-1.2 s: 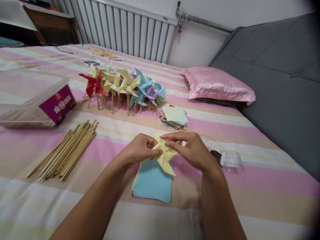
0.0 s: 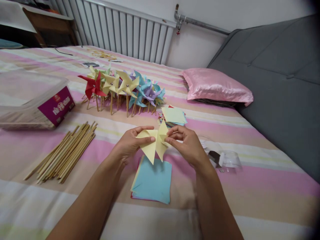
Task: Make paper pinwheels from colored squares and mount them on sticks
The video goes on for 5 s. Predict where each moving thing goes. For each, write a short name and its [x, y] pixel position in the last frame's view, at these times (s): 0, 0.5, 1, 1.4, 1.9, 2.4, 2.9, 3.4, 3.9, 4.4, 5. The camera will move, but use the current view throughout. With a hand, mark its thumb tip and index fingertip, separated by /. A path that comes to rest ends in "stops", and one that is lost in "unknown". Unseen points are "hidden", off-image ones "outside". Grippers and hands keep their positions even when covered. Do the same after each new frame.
pale yellow pinwheel paper: [155, 141] [154, 132] [155, 130] [156, 132] [157, 134] [157, 135] [153, 133] [148, 129] [151, 128] stops
left hand: [158, 139]/[154, 128] [147, 123]/[150, 124] [153, 128]/[154, 129] [157, 134]/[157, 135] [159, 136]/[158, 136] [159, 134]/[160, 130] [153, 132]/[152, 127] [149, 129]/[147, 127] [153, 129]/[152, 127] stops
right hand: [166, 138]/[168, 136] [164, 138]/[165, 139] [160, 137]/[165, 137] [161, 137]/[166, 137] [160, 138]/[165, 139] [161, 132]/[174, 119] [162, 132]/[174, 117] [153, 145]/[150, 140] [157, 134]/[159, 137] [158, 133]/[162, 137] [157, 133]/[170, 131]

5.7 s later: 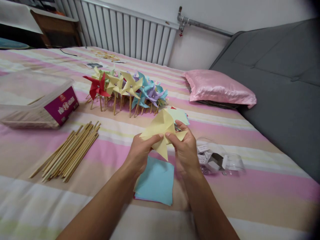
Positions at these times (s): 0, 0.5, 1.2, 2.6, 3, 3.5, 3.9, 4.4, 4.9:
pale yellow pinwheel paper: [163, 134] [164, 145] [161, 139] [163, 146] [157, 140] [158, 135] [161, 137] stops
left hand: [164, 133]/[163, 130] [166, 141]/[165, 143] [162, 136]/[160, 135] [164, 137]/[164, 137] [160, 132]/[160, 135] [160, 132]/[158, 138] [162, 134]/[161, 141] [165, 138]/[162, 139] [165, 139]/[162, 141]
right hand: [168, 132]/[177, 121] [165, 141]/[167, 128] [168, 137]/[166, 130] [171, 138]/[169, 133] [168, 144]/[169, 146] [165, 142]/[168, 146] stops

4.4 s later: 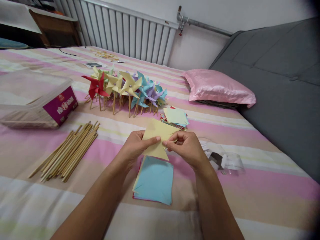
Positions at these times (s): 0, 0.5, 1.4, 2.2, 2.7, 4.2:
pale yellow pinwheel paper: [159, 138] [160, 139] [161, 137] [151, 130] [153, 129] [159, 131]
left hand: [164, 138]/[161, 139] [163, 138]/[161, 141] [164, 137]/[164, 134] [151, 130]/[151, 126] [156, 130]/[155, 130] [160, 131]/[157, 127]
right hand: [163, 142]/[168, 146] [164, 143]/[169, 145] [165, 133]/[174, 120] [159, 147]/[154, 140] [161, 134]/[162, 138] [162, 132]/[179, 120]

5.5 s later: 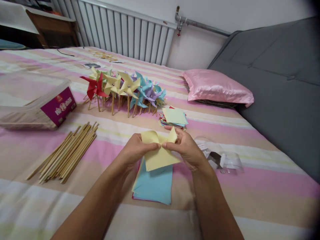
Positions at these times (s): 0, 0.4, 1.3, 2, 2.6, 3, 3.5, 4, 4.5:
pale yellow pinwheel paper: [161, 147] [147, 132] [154, 130] [157, 131] [159, 153] [162, 168] [163, 166] [163, 165] [162, 154]
left hand: [162, 147]/[161, 143] [148, 130]/[146, 127] [156, 133]/[153, 135] [158, 135]/[158, 135] [158, 155]/[160, 153] [158, 167]/[150, 166] [159, 166]/[155, 167] [160, 166]/[156, 167] [159, 155]/[156, 156]
right hand: [161, 144]/[164, 127] [163, 144]/[160, 136] [157, 133]/[159, 137] [158, 134]/[159, 139] [175, 134]/[172, 130] [168, 157]/[163, 157] [167, 158]/[168, 160] [165, 158]/[165, 161] [167, 151]/[165, 131]

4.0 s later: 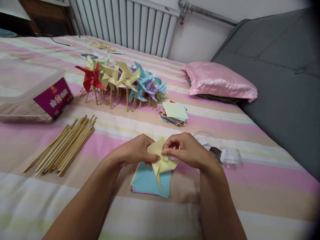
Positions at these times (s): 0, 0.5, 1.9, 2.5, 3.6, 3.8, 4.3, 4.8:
pale yellow pinwheel paper: [162, 159] [161, 148] [165, 140] [163, 147] [150, 126] [151, 125] [152, 124] [156, 123]
left hand: [158, 161]/[154, 161] [158, 150]/[155, 150] [158, 126]/[161, 127] [158, 152]/[157, 154] [151, 128]/[145, 127] [151, 129]/[146, 129] [155, 127]/[152, 130] [156, 129]/[156, 130]
right hand: [164, 152]/[164, 155] [166, 146]/[164, 125] [168, 142]/[166, 126] [168, 153]/[164, 131] [148, 140]/[148, 136] [149, 135]/[151, 135] [156, 128]/[157, 130] [156, 130]/[157, 133]

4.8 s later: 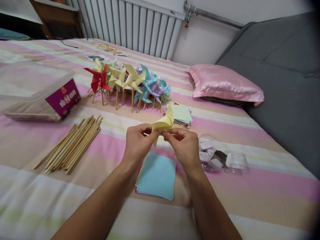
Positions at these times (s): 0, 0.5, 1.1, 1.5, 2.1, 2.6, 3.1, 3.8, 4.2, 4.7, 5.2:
pale yellow pinwheel paper: [162, 125] [160, 123] [162, 127] [164, 137] [166, 139] [164, 133] [156, 127] [157, 125] [159, 124] [162, 124] [159, 127]
left hand: [162, 130]/[162, 132] [161, 126]/[159, 131] [160, 126]/[160, 127] [165, 132]/[161, 140] [171, 141]/[166, 141] [167, 134]/[163, 130] [158, 128]/[156, 124] [160, 127]/[157, 123] [163, 129]/[160, 124] [167, 130]/[163, 128] [162, 128]/[159, 126]
right hand: [161, 131]/[163, 134] [163, 134]/[166, 136] [168, 135]/[169, 135] [170, 138]/[173, 142] [168, 139]/[171, 144] [169, 132]/[180, 114] [181, 127]/[184, 120] [164, 133]/[166, 136] [163, 131]/[168, 136] [165, 131]/[169, 137] [163, 131]/[176, 129]

